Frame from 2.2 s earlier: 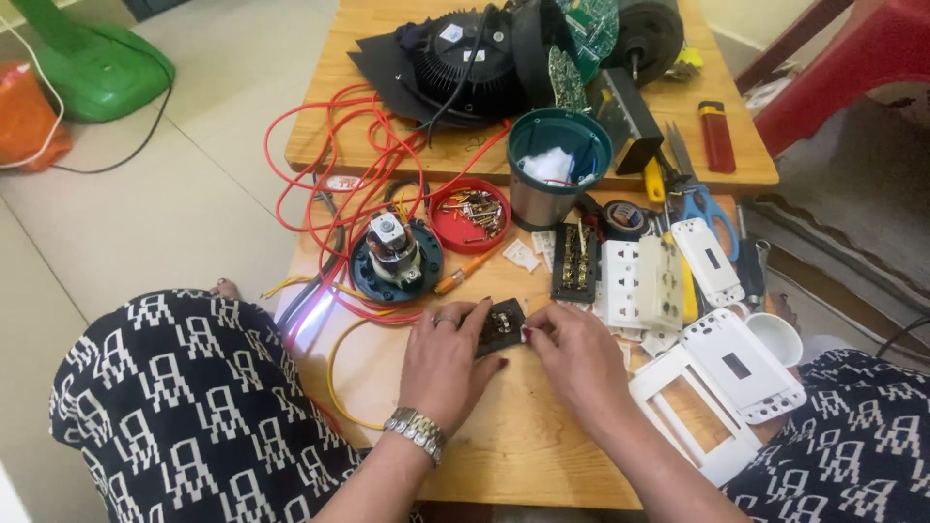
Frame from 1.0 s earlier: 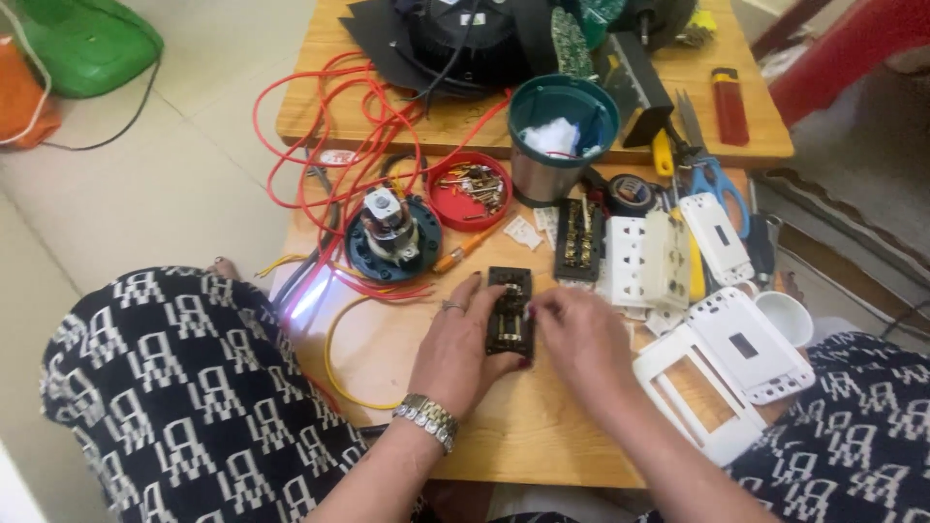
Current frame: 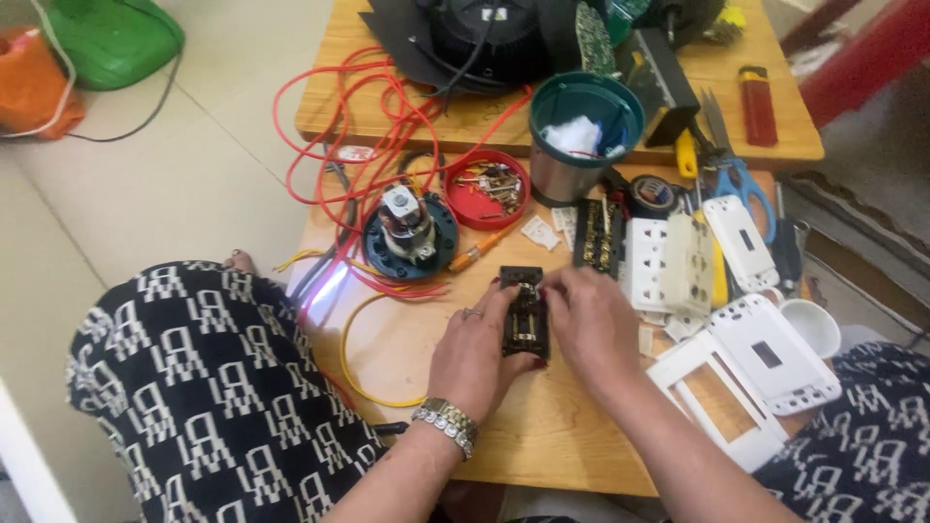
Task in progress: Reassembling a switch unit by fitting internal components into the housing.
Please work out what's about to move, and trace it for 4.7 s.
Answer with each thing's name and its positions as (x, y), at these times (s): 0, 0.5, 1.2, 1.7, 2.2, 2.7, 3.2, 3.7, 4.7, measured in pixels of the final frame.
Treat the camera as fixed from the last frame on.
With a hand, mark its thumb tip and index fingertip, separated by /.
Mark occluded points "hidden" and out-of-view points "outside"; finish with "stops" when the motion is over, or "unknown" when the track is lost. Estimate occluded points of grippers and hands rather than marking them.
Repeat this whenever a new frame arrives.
black switch base with brass contacts: (525, 312) (524, 305) (507, 280) (506, 278) (506, 278) (506, 282) (514, 287) (526, 281) (524, 294)
small white cleaning wad: (539, 291) (546, 335) hidden hidden hidden (514, 295) (526, 300) (540, 306) (550, 260)
left hand: (531, 363)/(516, 289) (533, 360)/(513, 281) (509, 333)/(491, 279) (517, 326)/(490, 278) (511, 325)/(489, 280) (510, 328)/(490, 283) (516, 336)/(495, 287) (518, 333)/(496, 288) (511, 334)/(510, 281)
right hand: (553, 294)/(550, 291) (563, 337)/(554, 335) (537, 278)/(532, 274) (529, 301)/(519, 294) (518, 295)/(514, 290) (526, 302)/(521, 300) (529, 309)/(525, 309) (551, 306)/(546, 300) (555, 275)/(550, 255)

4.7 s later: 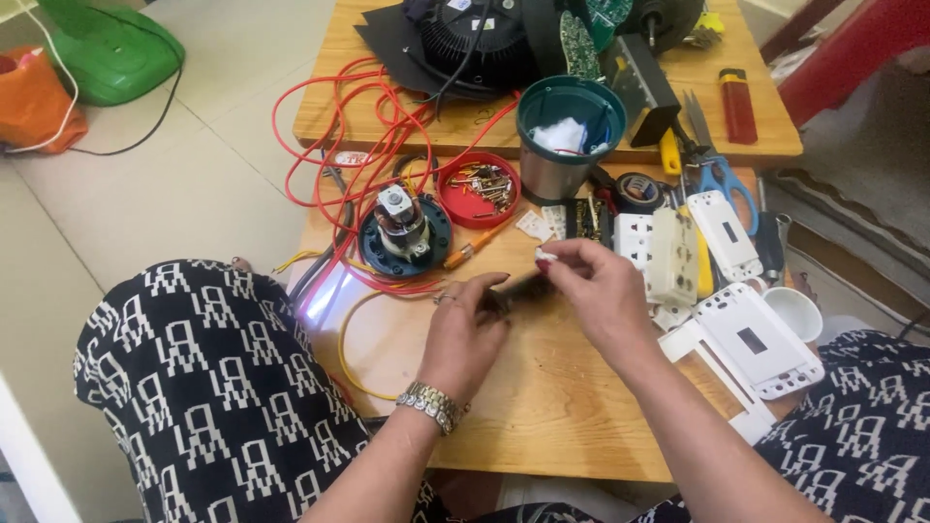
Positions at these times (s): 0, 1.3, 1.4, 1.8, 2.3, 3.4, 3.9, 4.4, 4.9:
black switch base with brass contacts: (520, 289) (519, 281) (502, 290) (522, 278) (519, 280) (524, 294) (535, 267) (526, 263) (524, 259)
small white cleaning wad: (545, 256) hidden hidden hidden hidden (544, 280) (567, 250) (515, 263) (508, 264)
left hand: (508, 327)/(507, 277) (496, 314)/(492, 286) (495, 312)/(493, 285) (496, 312)/(493, 288) (495, 312)/(490, 286) (525, 313)/(524, 290) (525, 293)/(521, 270) (518, 285)/(524, 266) (513, 286)/(519, 270)
right hand: (549, 269)/(545, 251) (556, 251)/(556, 253) (511, 273)/(513, 273) (567, 251)/(567, 252) (557, 256)/(560, 256) (554, 282)/(551, 274) (577, 255)/(569, 247) (527, 267)/(527, 261) (520, 267)/(518, 265)

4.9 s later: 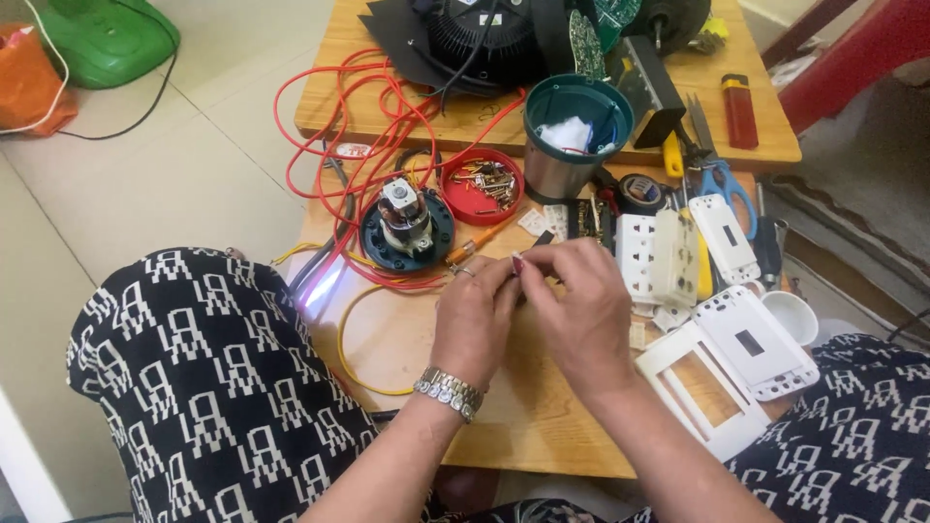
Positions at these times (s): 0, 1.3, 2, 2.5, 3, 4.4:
black switch base with brass contacts: (530, 254) (505, 274) (499, 275) (501, 275) (507, 275) (508, 285)
small white cleaning wad: (516, 259) hidden hidden hidden (490, 279) (509, 299)
left hand: (519, 281)/(525, 266) (492, 295)/(496, 280) (490, 295)/(494, 283) (488, 295)/(492, 281) (488, 300)/(492, 286) (517, 313)/(485, 260)
right hand: (528, 262)/(525, 260) (538, 254)/(534, 248) (508, 269)/(503, 268) (513, 269)/(507, 265) (500, 279)/(494, 273) (520, 306)/(513, 296)

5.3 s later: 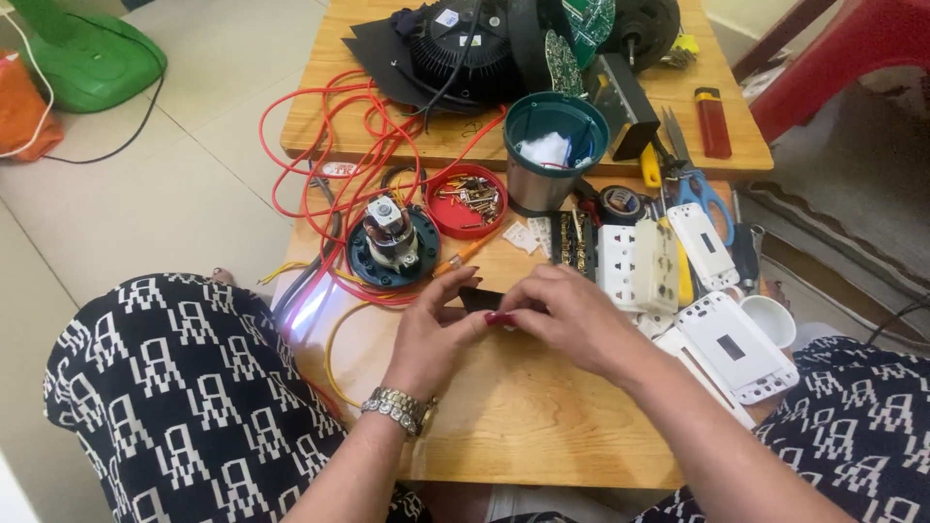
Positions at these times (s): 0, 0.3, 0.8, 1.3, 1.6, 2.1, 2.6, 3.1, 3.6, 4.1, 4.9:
black switch base with brass contacts: (491, 299) (491, 300) (495, 302) (499, 307) (497, 310) (510, 300) (499, 295) (501, 295) (498, 294) (494, 305) (482, 311)
small white cleaning wad: (507, 309) (510, 309) (531, 303) (536, 295) (538, 294) (532, 280) (520, 279) (513, 268) (511, 264) (483, 274) (464, 286)
left hand: (504, 320)/(475, 270) (493, 308)/(466, 263) (483, 295)/(463, 265) (467, 280)/(470, 300) (448, 274)/(465, 298) (511, 318)/(514, 288) (506, 309)/(508, 288) (501, 306)/(507, 288) (494, 304)/(496, 288) (492, 305)/(496, 291) (496, 303)/(498, 301)
right hand: (514, 317)/(508, 313) (525, 311)/(516, 308) (547, 308)/(536, 302) (541, 306)/(536, 292) (538, 307)/(531, 288) (541, 291)/(531, 276) (529, 286)/(527, 277) (524, 270)/(516, 263) (526, 271)/(516, 266) (503, 282)/(484, 272) (481, 291)/(475, 281)

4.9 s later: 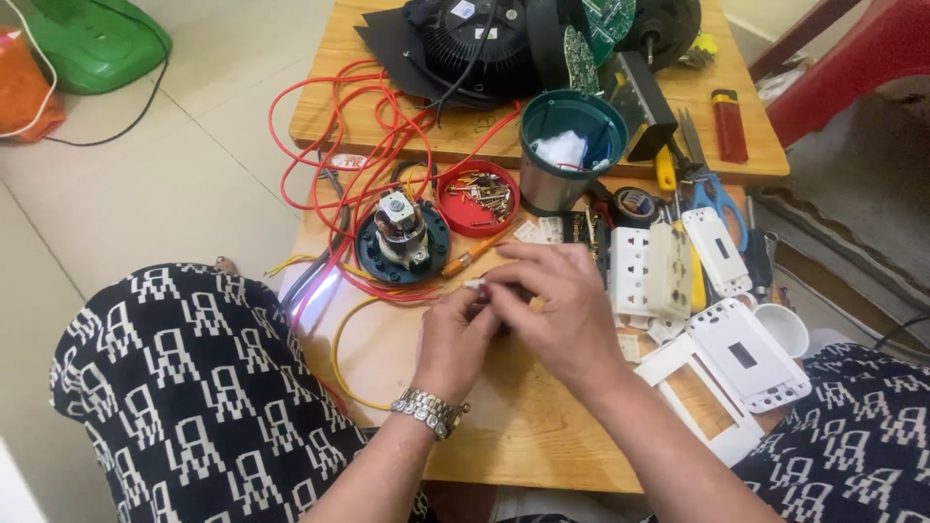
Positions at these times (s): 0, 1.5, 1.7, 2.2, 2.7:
black switch base with brass contacts: (491, 309) (509, 285) (508, 286) (504, 295) (507, 287)
small white cleaning wad: (475, 285) (525, 251) (519, 253) (503, 268) (499, 267)
left hand: (506, 302)/(507, 300) (500, 300)/(506, 269) stops
right hand: (493, 290)/(487, 280) (541, 265)/(530, 243) (542, 264)/(529, 250) (523, 272)/(509, 267) (520, 278)/(506, 270)

